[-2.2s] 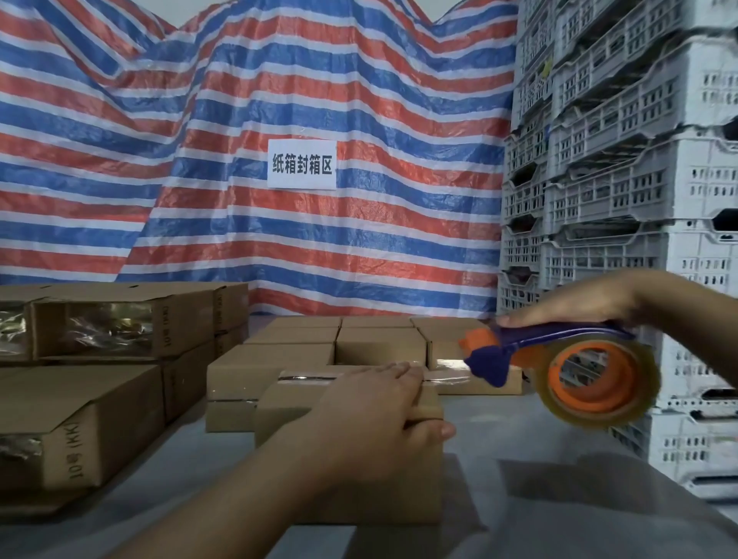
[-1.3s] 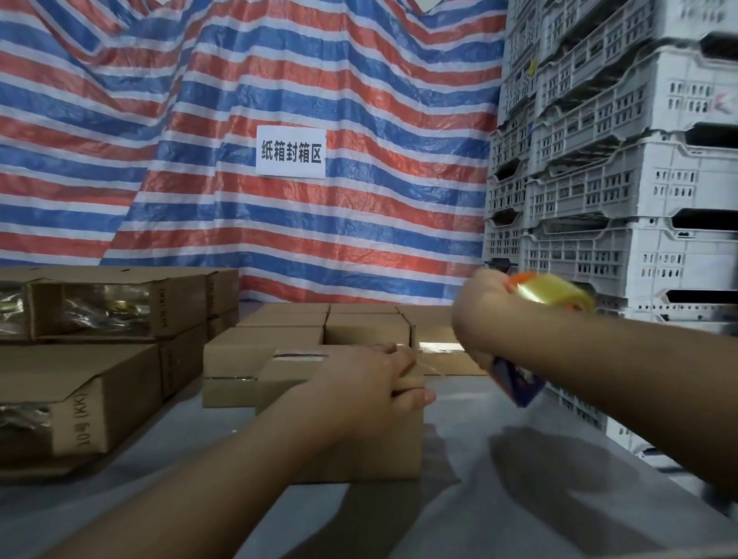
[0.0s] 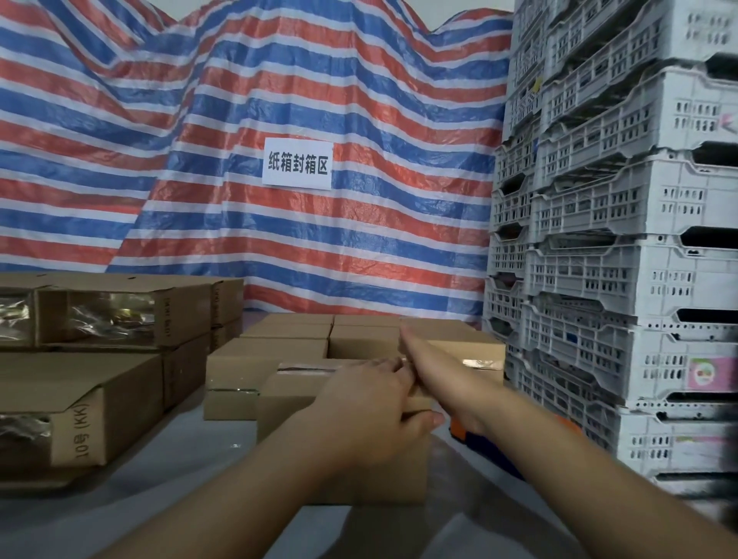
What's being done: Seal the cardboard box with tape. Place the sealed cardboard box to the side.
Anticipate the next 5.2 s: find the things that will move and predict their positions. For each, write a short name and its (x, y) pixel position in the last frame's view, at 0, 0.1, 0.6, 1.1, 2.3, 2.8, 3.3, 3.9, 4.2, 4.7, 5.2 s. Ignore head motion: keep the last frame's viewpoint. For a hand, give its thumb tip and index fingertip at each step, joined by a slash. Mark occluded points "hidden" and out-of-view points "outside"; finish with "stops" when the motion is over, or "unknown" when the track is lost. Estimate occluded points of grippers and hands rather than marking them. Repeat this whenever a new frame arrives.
small cardboard box: (344, 432) (349, 433) (351, 430) (355, 430) (392, 424) (389, 413) (377, 381) (385, 368) stops
left hand: (444, 408)/(424, 367) (441, 406)/(416, 363) (305, 322)/(292, 301) (273, 362)/(279, 358) (339, 362)/(329, 394) (370, 412)/(371, 366) (364, 378)/(362, 347) (323, 374)/(310, 396) (291, 397)/(279, 420) (231, 305)/(236, 329) (64, 291)/(74, 243)
right hand: (399, 317)/(389, 326) (399, 336)/(385, 347) (402, 362)/(399, 344) (416, 352)/(391, 391) (416, 353)/(439, 369) (404, 429)/(402, 374) (398, 382)/(398, 355) (348, 390)/(367, 406) (307, 432)/(336, 453) (256, 349)/(259, 341) (114, 296)/(137, 274)

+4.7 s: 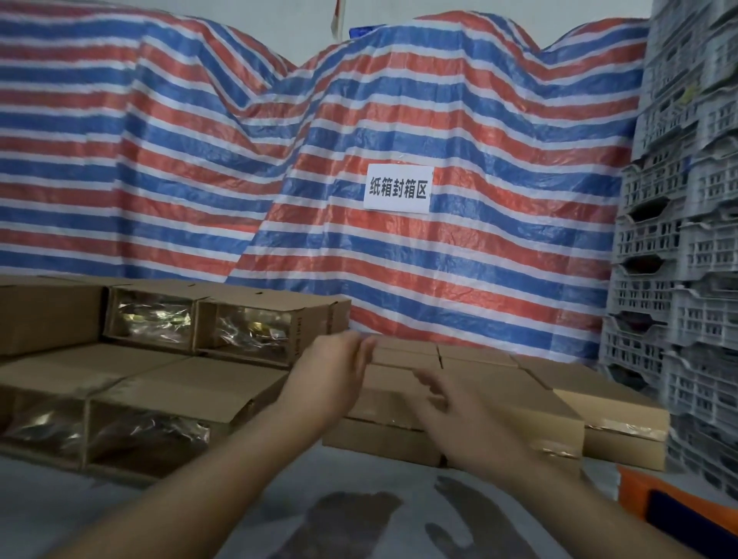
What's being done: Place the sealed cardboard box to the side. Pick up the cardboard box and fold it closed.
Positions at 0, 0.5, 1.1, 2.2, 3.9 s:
small cardboard box: (263, 328) (254, 325) (261, 318) (498, 450) (517, 494)
left hand: (375, 336)/(376, 361) (219, 304)/(229, 262) (221, 296)/(230, 291) (446, 350)/(448, 361) (441, 387)/(473, 414)
right hand: (399, 386)/(399, 377) (260, 314)/(277, 294) (298, 310)/(282, 303) (553, 369)/(539, 372) (596, 430)/(575, 442)

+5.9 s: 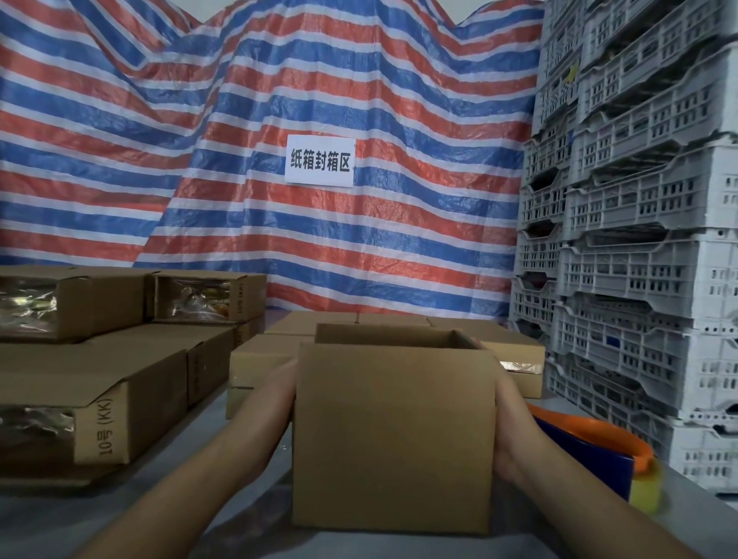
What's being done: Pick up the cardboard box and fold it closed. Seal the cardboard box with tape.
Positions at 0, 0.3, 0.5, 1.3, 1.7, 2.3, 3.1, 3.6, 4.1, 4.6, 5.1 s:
orange and blue tape dispenser: (597, 458) (597, 458) (597, 458) (597, 458) (597, 458) (597, 458) (597, 458) (546, 439) (530, 332) (445, 312) (447, 310)
small cardboard box: hidden (395, 431) (394, 432) (391, 441) (391, 442) (390, 446) stops

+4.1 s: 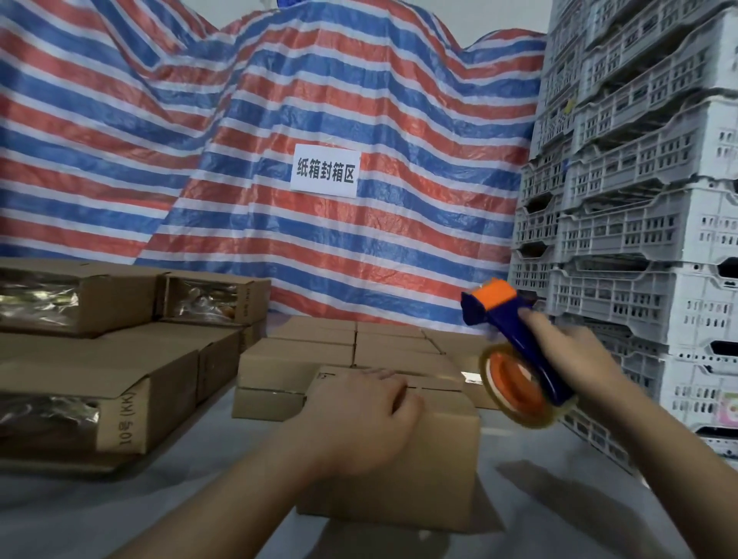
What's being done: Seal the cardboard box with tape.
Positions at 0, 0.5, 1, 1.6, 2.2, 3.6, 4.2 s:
orange and blue tape dispenser: (519, 352) (442, 330) (444, 328) (436, 339) (438, 349) (422, 355) (454, 350)
left hand: (425, 389)/(413, 396) (364, 320)/(396, 353) (369, 295)/(381, 314) (349, 334)/(355, 330) (313, 357)/(319, 361) (306, 359)/(306, 381) (343, 368)/(337, 393)
right hand: (515, 308)/(519, 355) (425, 275)/(420, 309) (426, 275)/(426, 306) (406, 289)/(411, 317) (395, 303)/(406, 325) (396, 343)/(377, 334) (407, 314)/(422, 329)

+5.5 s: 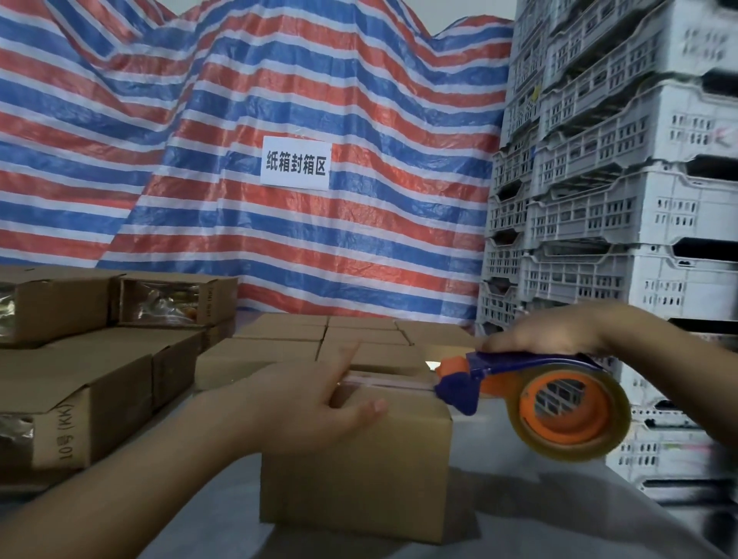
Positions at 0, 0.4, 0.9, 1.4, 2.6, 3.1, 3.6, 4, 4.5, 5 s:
orange and blue tape dispenser: (536, 398) (546, 399) (537, 433) (534, 458) (561, 460) stops
small cardboard box: (357, 455) (356, 453) (353, 452) (354, 452) (352, 453) (350, 451) (376, 405) (493, 298) (480, 386) (475, 389)
left hand: (390, 397)/(377, 335) (455, 435)/(432, 367) (452, 434)/(446, 373) (453, 433)/(444, 377) (349, 298)/(347, 290) (269, 371)/(285, 371) (319, 352)/(319, 356) (447, 261)/(437, 272) (444, 340)/(431, 332) (467, 383)/(444, 357)
right hand: (473, 341)/(502, 370) (488, 347)/(503, 376) (501, 392)/(526, 397) (503, 425)/(555, 448) (400, 371)/(390, 347) (421, 360)/(399, 377) (433, 377)/(436, 349) (530, 259)/(534, 288) (495, 346)/(498, 374) (488, 343)/(495, 356)

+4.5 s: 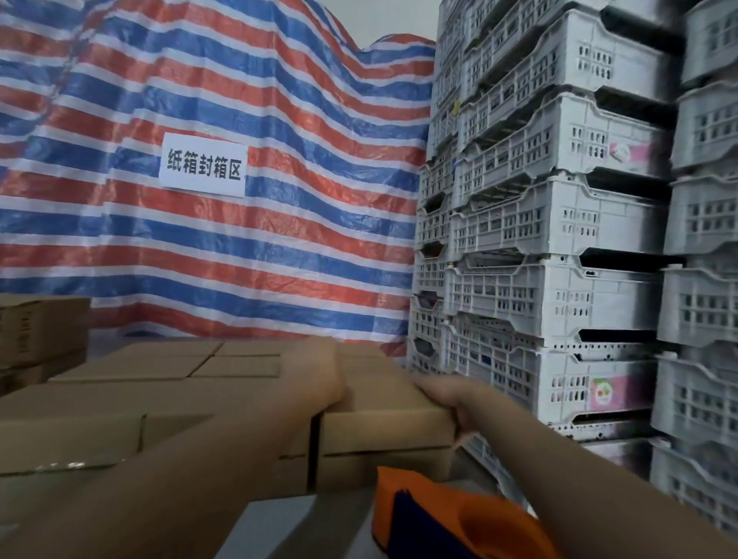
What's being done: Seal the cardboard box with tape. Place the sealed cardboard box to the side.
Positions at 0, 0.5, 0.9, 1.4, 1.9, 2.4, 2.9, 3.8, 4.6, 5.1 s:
small cardboard box: (383, 424) (377, 429) (372, 423) (332, 453) (332, 453) (332, 453) (332, 453) hidden hidden hidden
left hand: (339, 369)/(325, 360) (361, 426)/(339, 390) (359, 420)/(329, 400) (224, 370)/(168, 424) (7, 529)/outside outside outside outside unknown
right hand: (400, 373)/(406, 406) (392, 371)/(404, 384) (386, 358)/(405, 374) (280, 324)/(294, 365) (134, 496)/outside (99, 510)/outside outside unknown

